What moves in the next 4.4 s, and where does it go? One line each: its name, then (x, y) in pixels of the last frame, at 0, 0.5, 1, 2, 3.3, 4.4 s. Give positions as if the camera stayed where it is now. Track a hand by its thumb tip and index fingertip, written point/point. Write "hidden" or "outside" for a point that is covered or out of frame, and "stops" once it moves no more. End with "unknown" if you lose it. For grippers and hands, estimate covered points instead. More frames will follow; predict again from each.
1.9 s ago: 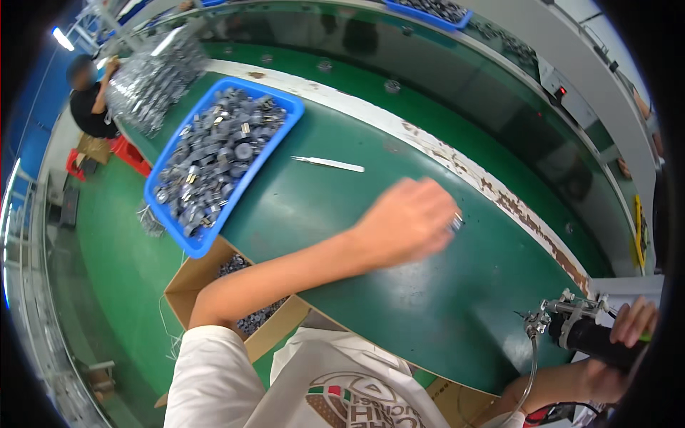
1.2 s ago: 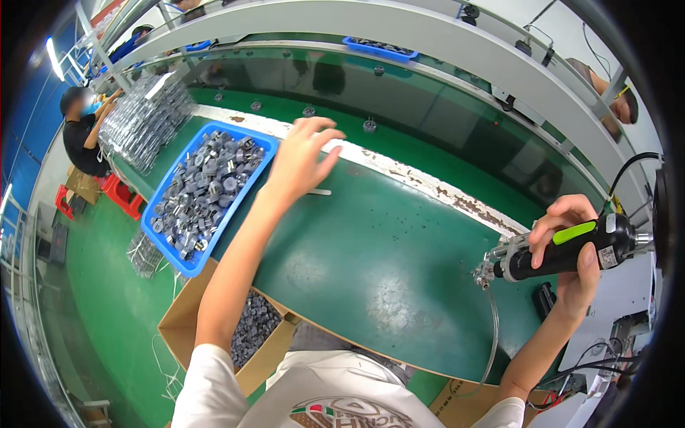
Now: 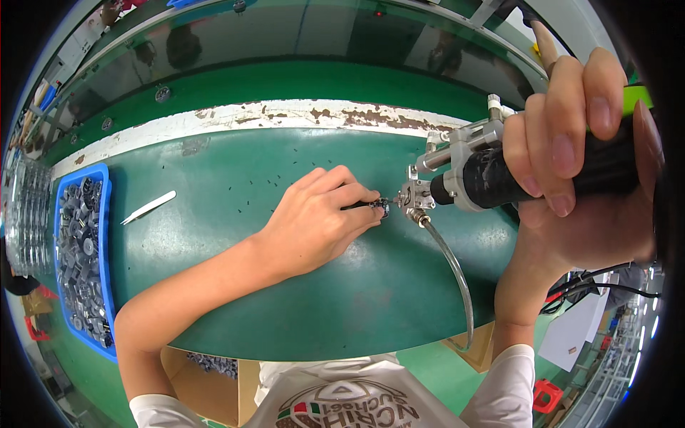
black pneumatic screwdriver: (514, 171) (498, 168) (489, 158) (497, 196) (565, 226) (570, 203)
small round plug part: (107, 124) (107, 124) (107, 124) (107, 124) (107, 124) (233, 84)
left hand: (368, 224)/(372, 215) (369, 223)/(374, 214) (370, 223)/(374, 214) (369, 218)/(381, 192) (368, 223)/(384, 201) (220, 89)/(219, 84)
right hand: (639, 109)/(607, 119) (616, 95)/(589, 109) (601, 73)/(567, 115) (650, 192)/(603, 166) unknown

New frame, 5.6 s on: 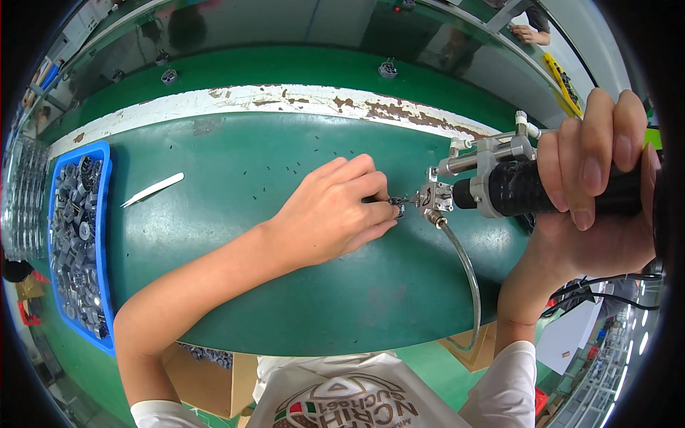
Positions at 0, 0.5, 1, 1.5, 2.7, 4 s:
black pneumatic screwdriver: (520, 187) (516, 185) (522, 185) (543, 205) (568, 223) (589, 211)
small round plug part: (169, 77) (169, 77) (169, 77) (169, 77) (169, 77) (323, 65)
left hand: (383, 223)/(385, 215) (383, 223)/(388, 215) (383, 223)/(389, 213) (383, 221)/(387, 202) (382, 221)/(375, 216) (319, 71)/(320, 66)

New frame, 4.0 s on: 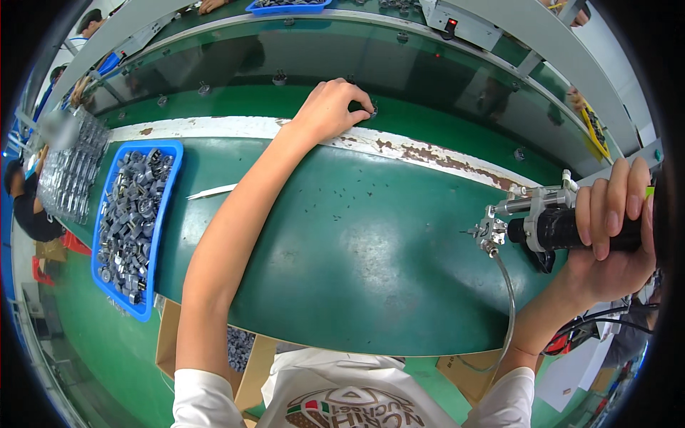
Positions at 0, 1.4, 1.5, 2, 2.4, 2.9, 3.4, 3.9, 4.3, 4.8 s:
black pneumatic screwdriver: (561, 229) (504, 217) (506, 217) (499, 213) (542, 230) (514, 238) (500, 238) (557, 255) (571, 238) (568, 239)
small round plug part: (370, 110) (418, 230) (418, 229) (418, 230) (418, 232) (416, 231) (416, 232) (419, 231) (200, 165) hidden
left hand: (367, 114)/(368, 110) (416, 253)/(414, 247) (416, 253)/(413, 247) (416, 253)/(414, 246) (413, 251)/(415, 243) (412, 253)/(424, 232) (412, 254)/(424, 232) (411, 249)/(423, 230) (205, 180)/(195, 163) (230, 150)/(231, 122)
right hand: (646, 205)/(633, 212) (601, 187)/(588, 191) (600, 187)/(587, 191) (591, 175)/(579, 186) (643, 213)/(623, 219) (613, 242)/(598, 239) (595, 252)/(585, 238) (636, 257)/(625, 257) (656, 232)/(636, 236) (654, 238)/(636, 228)

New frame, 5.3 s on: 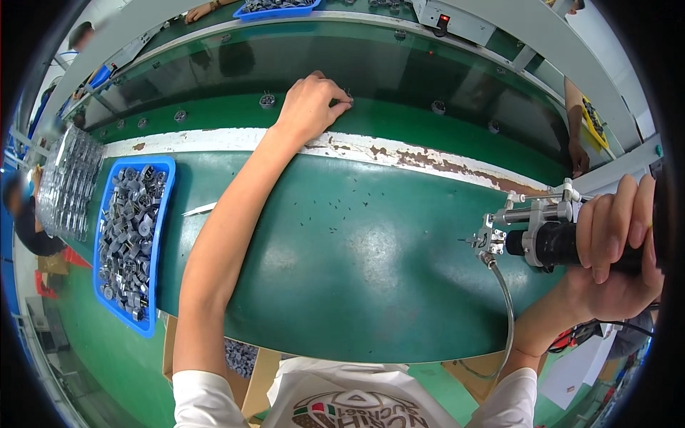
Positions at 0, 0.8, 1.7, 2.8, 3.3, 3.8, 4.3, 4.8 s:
black pneumatic screwdriver: (560, 243) (505, 242) (489, 234) (501, 258) (495, 248) (571, 229) (557, 241) (549, 242)
small round plug part: (346, 102) (412, 248) (412, 248) (411, 248) (412, 246) (162, 189) hidden hidden
small round plug part: (180, 116) (180, 116) (180, 116) (180, 116) (180, 116) (180, 116) (180, 116) (352, 146)
left hand: (347, 108)/(348, 101) (404, 264)/(406, 256) (406, 262)/(404, 257) (402, 261)/(417, 238) (404, 261)/(414, 239) (179, 192)/(167, 174) (233, 141)/(233, 124) (348, 153)/(349, 148)
right hand: (648, 251)/(635, 232) (620, 259)/(601, 230) (618, 215)/(580, 197) (612, 270)/(586, 284) (602, 260)/(582, 237) (652, 204)/(634, 170) (650, 222)/(629, 215) (654, 221)/(634, 219)

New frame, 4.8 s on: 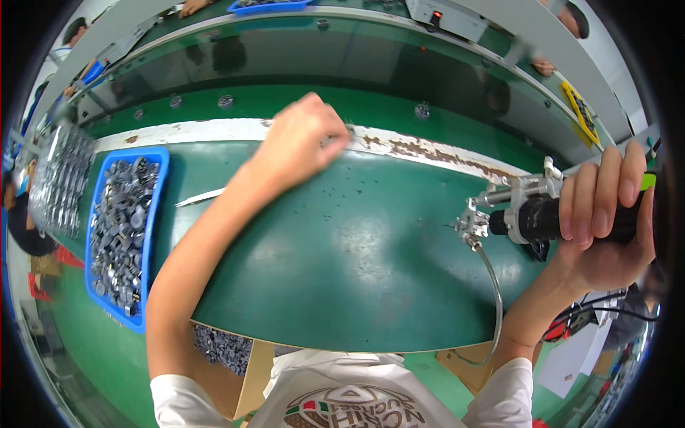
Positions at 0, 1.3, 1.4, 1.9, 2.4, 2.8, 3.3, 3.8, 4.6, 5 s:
black pneumatic screwdriver: (544, 219) (481, 207) (480, 205) (518, 236) (512, 238) (515, 229) (500, 243) (500, 245) (497, 241) (571, 272)
small round plug part: (346, 135) (402, 232) (402, 232) (398, 232) (415, 237) (416, 238) (413, 239) (414, 240) (415, 240) (390, 239)
left hand: (341, 142)/(342, 138) (390, 247)/(396, 241) (390, 246)/(396, 240) (390, 242)/(400, 228) (389, 246)/(397, 234) (407, 250)/(411, 230) (400, 251)/(408, 232) (402, 252)/(408, 232) (401, 253)/(406, 234) (379, 248)/(388, 232)
right hand: (646, 196)/(626, 195) (592, 163)/(576, 172) (578, 151)/(564, 166) (623, 251)/(605, 250) (623, 247)/(610, 243) (618, 246)/(607, 231) (610, 262)/(598, 251) (609, 261)/(595, 254) (607, 232)/(595, 239) unknown

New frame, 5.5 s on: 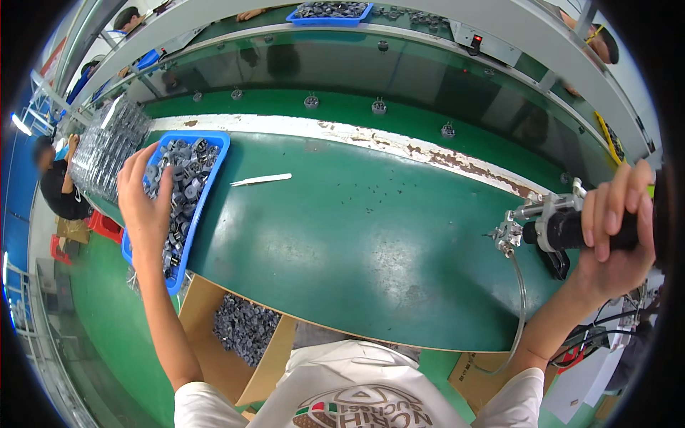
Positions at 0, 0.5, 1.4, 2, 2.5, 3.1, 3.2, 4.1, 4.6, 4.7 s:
black pneumatic screwdriver: (570, 229) (558, 215) (510, 208) (502, 205) (510, 210) (539, 235) (540, 233) (509, 212) stops
small round plug part: (311, 102) (326, 101) (435, 233) (435, 234) (435, 234) hidden hidden (434, 233) stops
left hand: (167, 165)/(158, 143) (329, 109)/(328, 81) (425, 248)/(430, 239) (424, 248)/(430, 239) (424, 247)/(428, 239) (429, 244)/(436, 236) (428, 244)/(434, 238) (423, 246)/(424, 240) stops
right hand: (646, 201)/(632, 204) (622, 170)/(604, 182) (590, 166)/(577, 175) (584, 162)/(570, 172) (592, 166)/(579, 173) (631, 201)/(617, 204) (632, 201)/(618, 203) (592, 165)/(580, 173) (587, 158)/(575, 168) (586, 159)/(574, 169)

